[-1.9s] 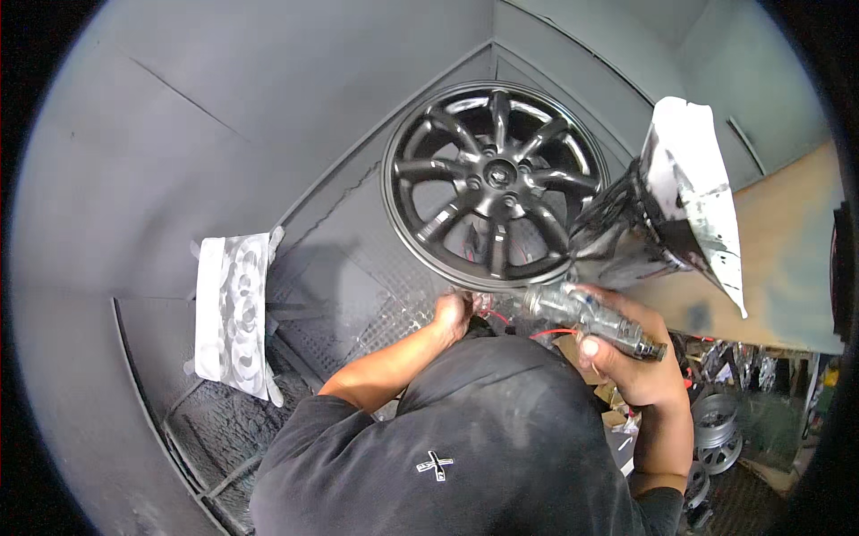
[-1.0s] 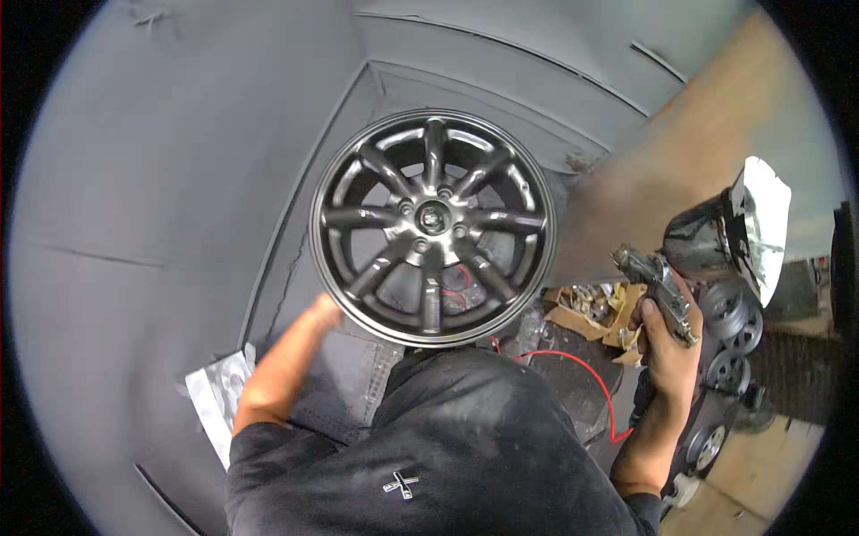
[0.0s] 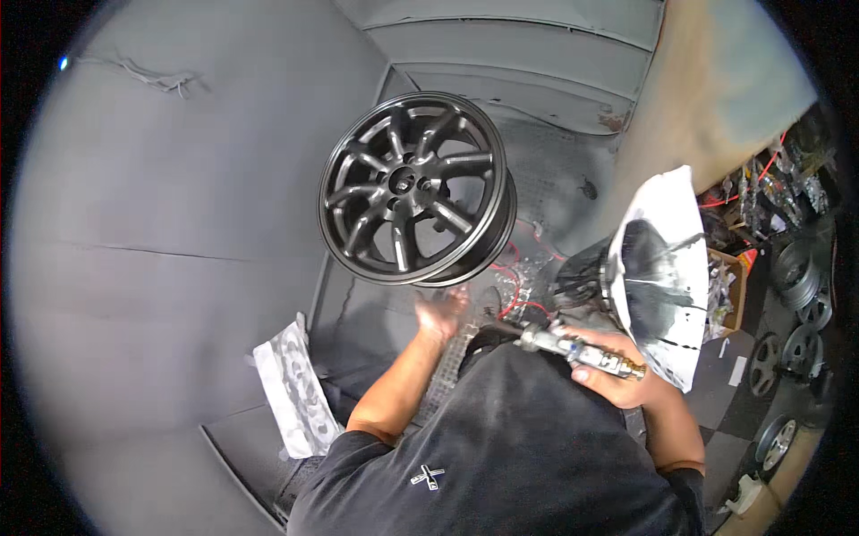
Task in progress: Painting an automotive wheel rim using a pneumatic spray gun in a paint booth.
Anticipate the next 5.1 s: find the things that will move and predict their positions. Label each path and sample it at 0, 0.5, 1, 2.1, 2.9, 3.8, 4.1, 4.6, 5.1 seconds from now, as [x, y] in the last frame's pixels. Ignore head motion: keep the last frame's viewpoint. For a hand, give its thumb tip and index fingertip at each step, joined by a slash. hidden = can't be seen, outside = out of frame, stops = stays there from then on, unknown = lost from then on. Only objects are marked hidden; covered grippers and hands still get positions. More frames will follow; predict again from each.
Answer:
dark gray alloy wheel rim: [412, 186] [409, 192] [413, 198] [443, 194] [442, 188] [438, 198] [448, 192] stops
silver spray gun with white paper strainer: [582, 348] [667, 324] [641, 337] [595, 354] [643, 347] [653, 310] [598, 350] [521, 273] [629, 252]
red air hose: [526, 307] [625, 329] [606, 387] [537, 376] [581, 368] [584, 358] [543, 356] [497, 341] [556, 357]
left hand: [413, 290]/[446, 281] [366, 268]/[383, 267] [360, 245]/[373, 240] [420, 291]/[431, 292] [431, 301]/[438, 292] [481, 306]/[492, 299] [474, 308]/[476, 298] [460, 306]/[461, 293] [423, 280]/[431, 278]
right hand: [574, 375]/[564, 332] [656, 347]/[657, 308] [625, 360]/[638, 307] [568, 413]/[601, 319] [631, 391]/[647, 321] [639, 346]/[655, 298] [589, 385]/[593, 336] [505, 311]/[514, 251] [609, 286]/[626, 232]

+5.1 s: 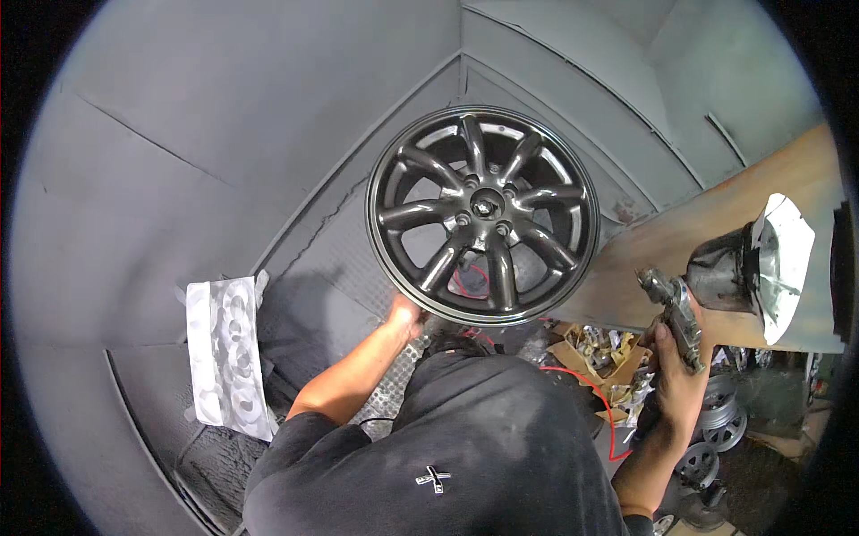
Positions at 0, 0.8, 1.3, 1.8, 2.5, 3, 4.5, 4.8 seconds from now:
silver spray gun with white paper strainer: [676, 310] [687, 307] [646, 413] [662, 418] [703, 357] [615, 377] [672, 305] [604, 388]
red air hose: [591, 383] [593, 378] [580, 382] [599, 389] [618, 394] [556, 377] [589, 371] [539, 338]
left hand: [423, 280]/[431, 281] [421, 296]/[432, 290] [479, 308]/[489, 307] [447, 311]/[459, 313] [522, 348]/[528, 336] [479, 327]/[479, 312] [383, 202]/[392, 205] [383, 228]/[397, 230]
right hand: [657, 330]/[675, 295] [664, 336]/[681, 290] [641, 445]/[644, 394] [658, 446]/[659, 400] [686, 379]/[699, 342] [613, 403]/[610, 362] [651, 328]/[667, 289] [592, 422]/[598, 366]

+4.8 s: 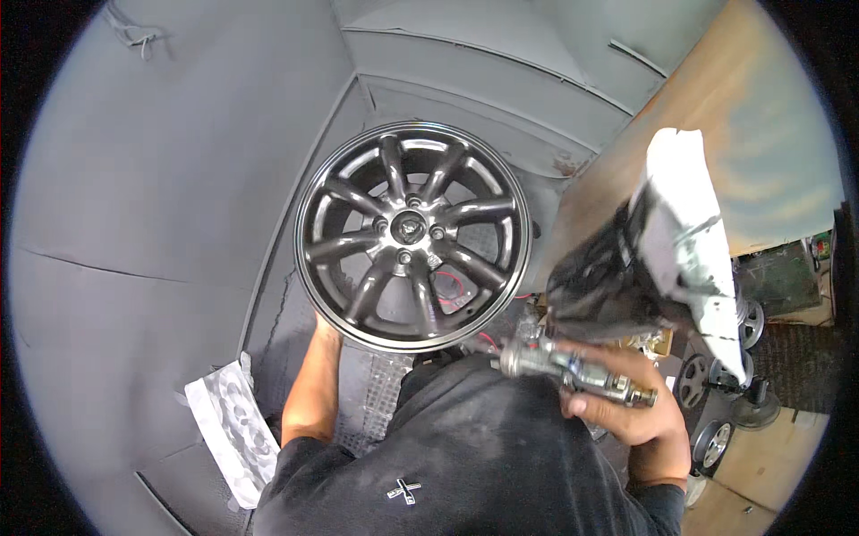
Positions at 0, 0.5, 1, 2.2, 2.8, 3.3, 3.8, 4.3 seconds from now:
dark gray alloy wheel rim: [411, 232] [412, 228] [412, 229] [406, 228] [402, 227] [420, 218] stops
silver spray gun with white paper strainer: [574, 367] [639, 236] [562, 364] [622, 250] [647, 347] [617, 355] [594, 307] [611, 235]
red air hose: [489, 342] [588, 355] [466, 355] [570, 353] [613, 374] [568, 373] [560, 350] [568, 332]
left hand: [332, 275]/[345, 272] [350, 308]/[363, 299] [386, 330]/[394, 323] [333, 279]/[343, 270] [472, 345]/[478, 347] [463, 339]/[459, 328] [441, 338]/[440, 327] [369, 300]/[376, 299]
right hand: [572, 405]/[562, 347] [623, 263]/[623, 220] [566, 400]/[549, 343] [606, 279]/[611, 231] [642, 368]/[640, 333] [619, 382]/[600, 340] [588, 345]/[569, 286] [599, 276]/[596, 225]

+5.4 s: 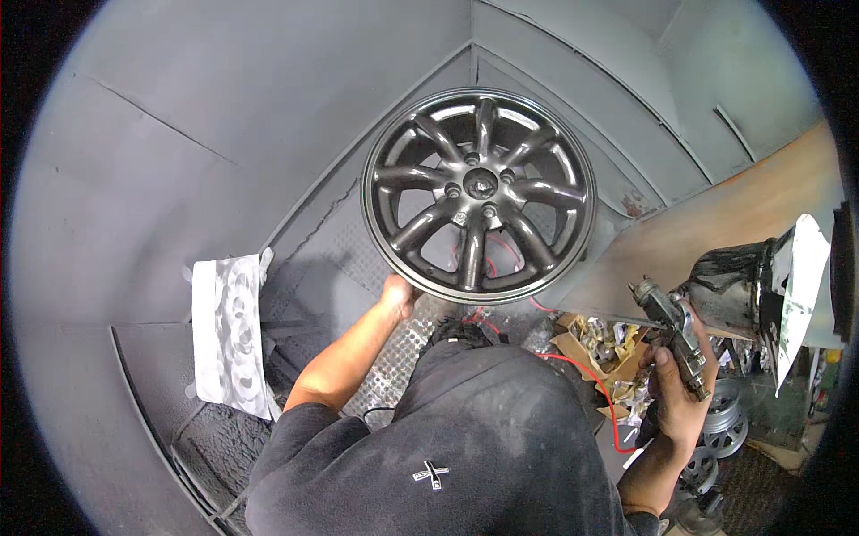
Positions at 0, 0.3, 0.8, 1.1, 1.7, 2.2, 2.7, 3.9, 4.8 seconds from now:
silver spray gun with white paper strainer: [674, 328] [637, 362] [668, 352] [656, 379] [647, 397] [581, 321] [560, 319] [678, 261] [652, 400]
red air hose: [591, 375] [576, 368] [599, 377] [606, 389] [605, 400] [539, 336] hidden [614, 380] [543, 469]
left hand: [415, 266]/[426, 265] [451, 284]/[464, 286] [437, 297]/[446, 292] [427, 267]/[439, 271] [500, 334]/[509, 325] [463, 304]/[474, 299] [463, 297]/[473, 302] [494, 437]/[482, 417] [474, 493]/[464, 478]
right hand: [655, 359]/[670, 316] [628, 393]/[641, 346] [652, 378]/[665, 337] [646, 406]/[657, 364] [636, 415]/[643, 382] [570, 354]/[571, 306] [552, 349]/[556, 298] [666, 283]/[668, 239] [630, 419]/[642, 379]

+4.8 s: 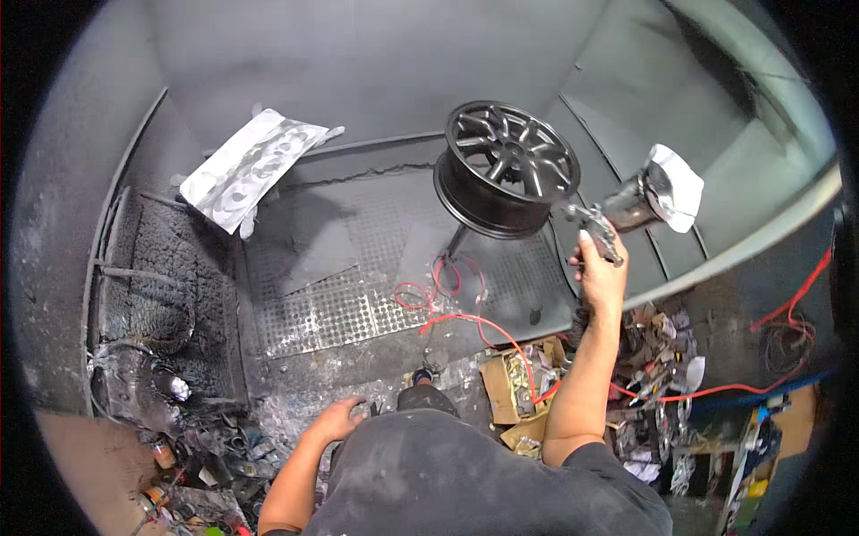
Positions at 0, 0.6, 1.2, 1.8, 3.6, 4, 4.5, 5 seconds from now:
silver spray gun with white paper strainer: [599, 229] [608, 170] [596, 134] [575, 168] [608, 376] [606, 358] [658, 311] [650, 313]
red air hose: [490, 324] [508, 341] [511, 285] [512, 297] [552, 390] [535, 373] [462, 384] [454, 385]
left hand: [367, 417]/[362, 400] [340, 456]/[335, 443] [350, 407]/[342, 398] [384, 377]/[381, 358] [548, 419]/[544, 415] [528, 414]/[520, 407] [454, 462]/[446, 449] [448, 467]/[437, 454]
right hand: [583, 234]/[591, 218] [588, 168]/[589, 164] [578, 129]/[581, 132] [565, 175]/[569, 163] [594, 374]/[604, 367] [593, 357]/[602, 350] [644, 317]/[651, 312] [643, 324]/[647, 325]

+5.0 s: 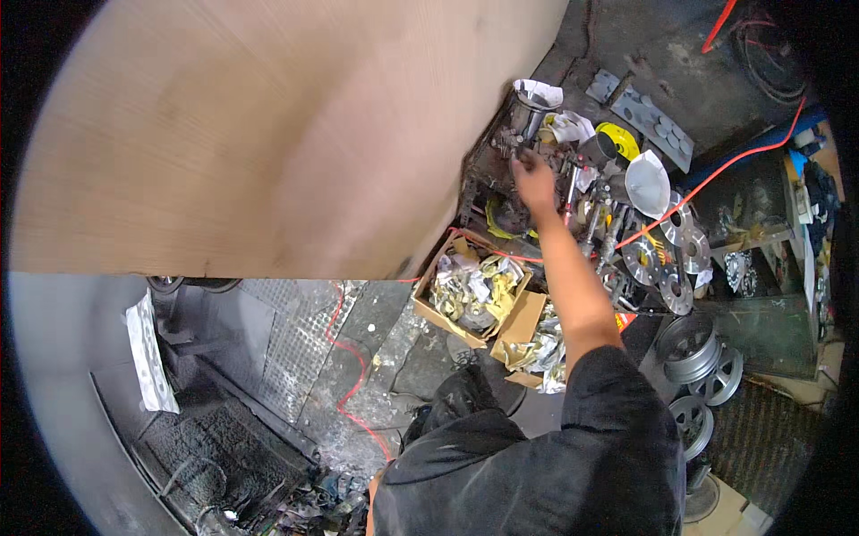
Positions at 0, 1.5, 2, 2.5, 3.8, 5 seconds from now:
spray gun with red regulator and open metal cup: [576, 177] [340, 346] [209, 484] [211, 482] [296, 385] [395, 332]
red air hose: [353, 390] [309, 469] [316, 508] [300, 497] [283, 389] [354, 321]
white rag: [570, 127] [356, 384] [330, 361] stops
left hand: [389, 468]/[380, 456] [355, 480]/[350, 467] [336, 508]/[333, 495] [346, 510]/[334, 492] [336, 446]/[341, 439] [324, 363]/[323, 363]
right hand: [519, 162]/[533, 154] [348, 348]/[353, 339] [217, 466]/[221, 463] [217, 467]/[211, 455] [307, 393]/[300, 387] [387, 350]/[380, 336]

